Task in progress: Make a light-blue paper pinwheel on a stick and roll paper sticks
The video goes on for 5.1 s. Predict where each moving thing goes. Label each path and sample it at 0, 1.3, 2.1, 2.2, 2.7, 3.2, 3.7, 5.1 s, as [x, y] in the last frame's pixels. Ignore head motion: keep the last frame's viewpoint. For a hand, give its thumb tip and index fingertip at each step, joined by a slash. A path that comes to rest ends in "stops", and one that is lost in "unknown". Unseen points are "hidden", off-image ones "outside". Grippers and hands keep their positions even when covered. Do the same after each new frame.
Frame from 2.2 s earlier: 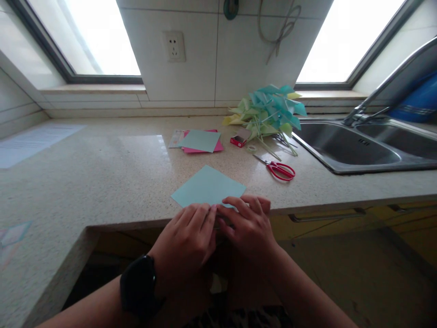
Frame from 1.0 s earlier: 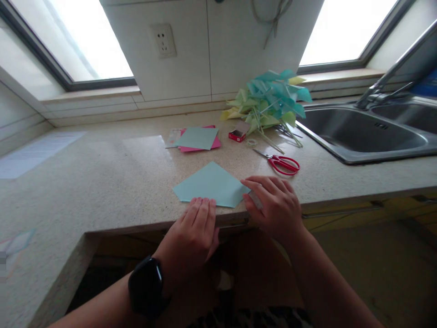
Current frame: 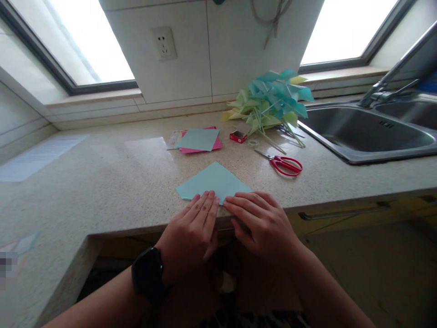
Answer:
left hand: [213, 226]/[221, 201] [218, 231]/[223, 191] [219, 226]/[223, 190] [218, 225]/[222, 190] [205, 222]/[209, 195] [200, 229]/[210, 209] [206, 228]/[210, 205] [208, 229]/[213, 196]
right hand: [234, 219]/[223, 206] [234, 218]/[227, 191] [226, 219]/[219, 193] [226, 219]/[219, 194] [227, 218]/[218, 196] [234, 223]/[220, 210] [233, 220]/[221, 203] [225, 227]/[221, 191]

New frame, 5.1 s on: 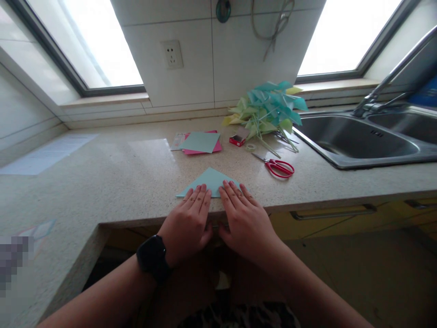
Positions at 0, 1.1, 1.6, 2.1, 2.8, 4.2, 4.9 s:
left hand: [206, 222]/[212, 193] [207, 221]/[213, 203] [208, 224]/[212, 205] [206, 222]/[211, 203] [206, 221]/[212, 202] [206, 217]/[212, 199] [208, 216]/[213, 195]
right hand: [222, 222]/[220, 189] [227, 220]/[219, 201] [224, 221]/[218, 201] [222, 221]/[218, 203] [221, 221]/[217, 201] [222, 218]/[215, 197] [218, 214]/[215, 193]

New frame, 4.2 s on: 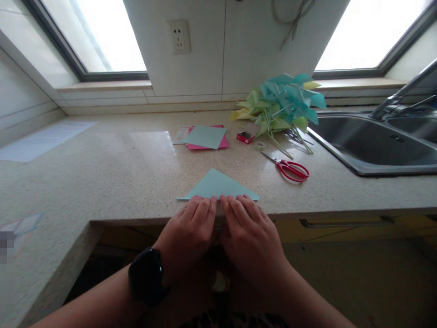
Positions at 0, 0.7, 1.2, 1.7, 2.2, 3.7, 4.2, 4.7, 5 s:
left hand: [209, 220]/[216, 200] [212, 219]/[218, 196] [211, 220]/[218, 196] [211, 219]/[216, 198] [204, 216]/[215, 201] [210, 218]/[218, 199] [210, 218]/[217, 197] [212, 220]/[218, 194] [212, 221]/[218, 192]
right hand: [227, 223]/[221, 199] [223, 217]/[220, 194] [221, 216]/[220, 194] [225, 218]/[220, 197] [227, 219]/[220, 204] [221, 215]/[219, 199] [219, 215]/[219, 196] [219, 217]/[220, 193] [219, 217]/[219, 190]

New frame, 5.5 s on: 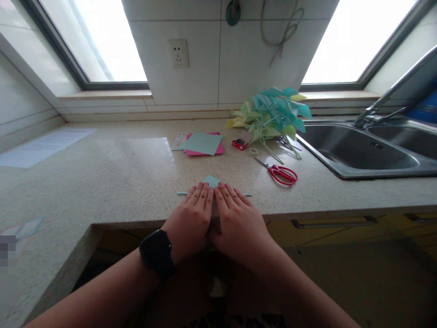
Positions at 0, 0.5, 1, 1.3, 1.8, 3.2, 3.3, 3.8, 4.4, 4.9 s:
light-blue paper sheet: [213, 185] [213, 182] [213, 179] [213, 183] [217, 200] [228, 247] [228, 247] [230, 242] [229, 243] [231, 237]
left hand: [208, 220]/[215, 192] [207, 222]/[215, 189] [206, 219]/[215, 185] [206, 224]/[215, 192] [208, 220]/[214, 206] [232, 248]/[219, 249] [233, 248]/[220, 248] [236, 257]/[230, 254] [238, 249]/[238, 256] [235, 250]/[232, 246]
right hand: [213, 224]/[215, 189] [213, 223]/[215, 186] [211, 222]/[214, 182] [213, 228]/[214, 188] [235, 218]/[228, 209] [224, 238]/[220, 236] [223, 236]/[220, 238] [223, 229]/[226, 236] [224, 231]/[223, 232] [222, 227]/[222, 233]

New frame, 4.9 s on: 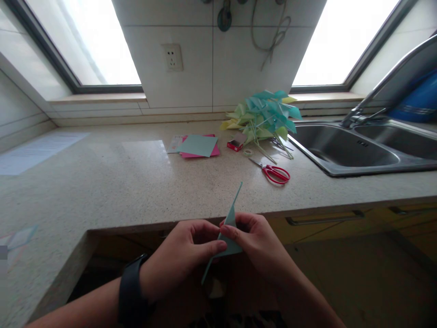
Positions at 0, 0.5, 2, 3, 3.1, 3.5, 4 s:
light-blue paper sheet: [227, 236] [224, 237] [221, 230] [223, 227] stops
left hand: [231, 249]/[228, 244] [231, 244]/[225, 247] [229, 239]/[221, 244] [225, 249]/[230, 239] [226, 248]/[231, 241] [232, 248]/[232, 251] [233, 246]/[235, 242]
right hand: [218, 227]/[218, 233] [216, 227]/[220, 234] [215, 226]/[218, 233] [218, 220]/[222, 230] [218, 221]/[222, 230] [222, 227]/[219, 228] [222, 224]/[218, 222]

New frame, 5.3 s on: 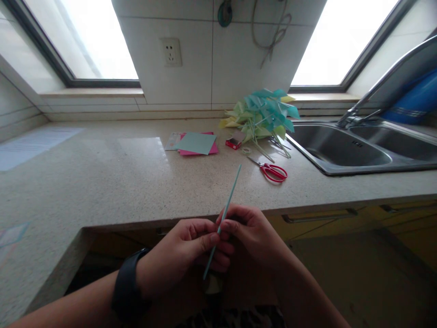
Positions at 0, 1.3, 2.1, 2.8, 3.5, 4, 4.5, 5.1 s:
light-blue paper sheet: [222, 222] [215, 217] [211, 213] [209, 214] [189, 183] [185, 179] stops
small clear tape roll: [246, 150] [246, 150] [246, 150] [246, 150] [246, 150] hidden hidden [188, 171]
left hand: [227, 237]/[231, 240] [222, 232]/[216, 228] [222, 229]/[216, 224] [217, 221]/[212, 222] [194, 188]/[190, 192] [189, 182]/[184, 187] [188, 181]/[185, 184] [187, 179]/[189, 180]
right hand: [218, 222]/[217, 228] [215, 219]/[218, 224] [213, 219]/[217, 224] [212, 218]/[214, 224] [247, 147]/[249, 150] unknown

